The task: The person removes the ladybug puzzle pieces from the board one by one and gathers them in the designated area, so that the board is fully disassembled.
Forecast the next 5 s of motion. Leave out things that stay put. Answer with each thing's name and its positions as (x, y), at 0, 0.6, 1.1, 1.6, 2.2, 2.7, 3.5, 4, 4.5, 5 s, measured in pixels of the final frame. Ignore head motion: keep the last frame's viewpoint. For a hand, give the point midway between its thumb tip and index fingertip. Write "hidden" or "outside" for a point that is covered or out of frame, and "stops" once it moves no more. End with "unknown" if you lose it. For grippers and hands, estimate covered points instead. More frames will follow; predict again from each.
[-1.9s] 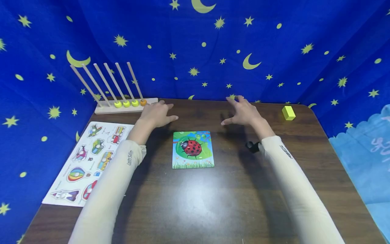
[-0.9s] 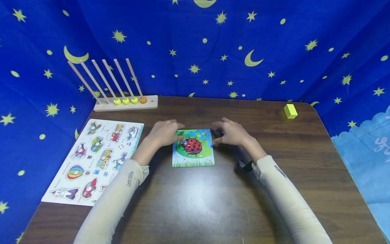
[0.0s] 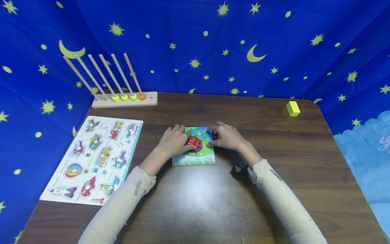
blue corner puzzle piece: (204, 133) (204, 133) (204, 133) (204, 133) (204, 133) (204, 133) (202, 134) (227, 132) (246, 134) (259, 133)
right hand: (206, 138) (205, 138) (204, 137) (204, 138) (204, 138) (204, 137) (202, 137) (227, 134) (246, 135) (259, 135)

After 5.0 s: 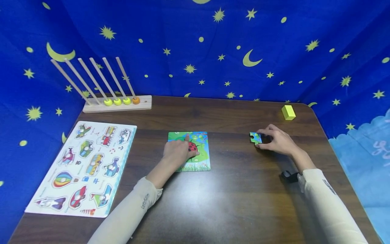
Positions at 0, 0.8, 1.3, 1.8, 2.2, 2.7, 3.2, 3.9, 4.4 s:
left hand: (192, 144) (192, 144) (192, 144) (185, 143) (180, 144) stops
right hand: (255, 139) (261, 138) (254, 137) (229, 142) (206, 142) (190, 144) stops

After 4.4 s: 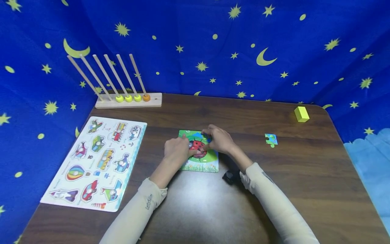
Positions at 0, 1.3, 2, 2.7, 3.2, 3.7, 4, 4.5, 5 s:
blue, green and red edge puzzle piece: (197, 137) (198, 137) (197, 137) (196, 138) (198, 138) (198, 138) (200, 138) (226, 132) (246, 134)
right hand: (200, 142) (200, 140) (201, 142) (201, 143) (201, 143) (202, 142) (205, 141) (230, 135) (250, 137)

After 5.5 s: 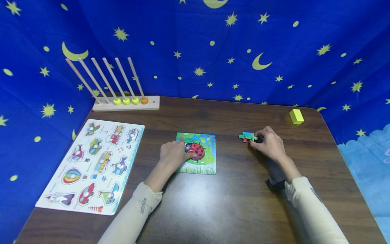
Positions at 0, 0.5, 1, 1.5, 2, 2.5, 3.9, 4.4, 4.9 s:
left hand: (187, 146) (187, 146) (187, 146) (185, 145) (181, 148) stops
right hand: (252, 140) (251, 140) (249, 137) (234, 139) (206, 146) (187, 144) (186, 144) stops

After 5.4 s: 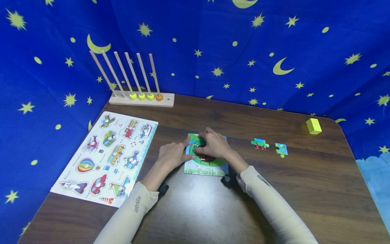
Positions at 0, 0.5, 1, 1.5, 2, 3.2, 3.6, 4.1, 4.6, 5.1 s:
green corner puzzle piece: (196, 141) (203, 143) (219, 143) (235, 140) (238, 140) stops
left hand: (191, 146) (191, 146) (191, 147) (192, 147) (192, 147) (192, 146) (205, 153) (209, 157) stops
right hand: (194, 145) (203, 146) (219, 146) (234, 142) (237, 142) (219, 159) stops

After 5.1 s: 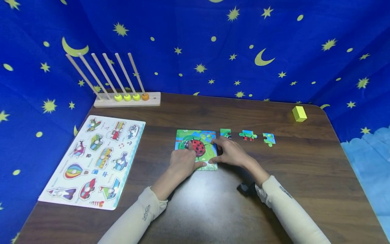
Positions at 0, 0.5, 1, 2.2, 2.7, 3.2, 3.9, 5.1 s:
right hand: (208, 154) (206, 153) (202, 152) (202, 150) (202, 149) (205, 146) (209, 149) (208, 150)

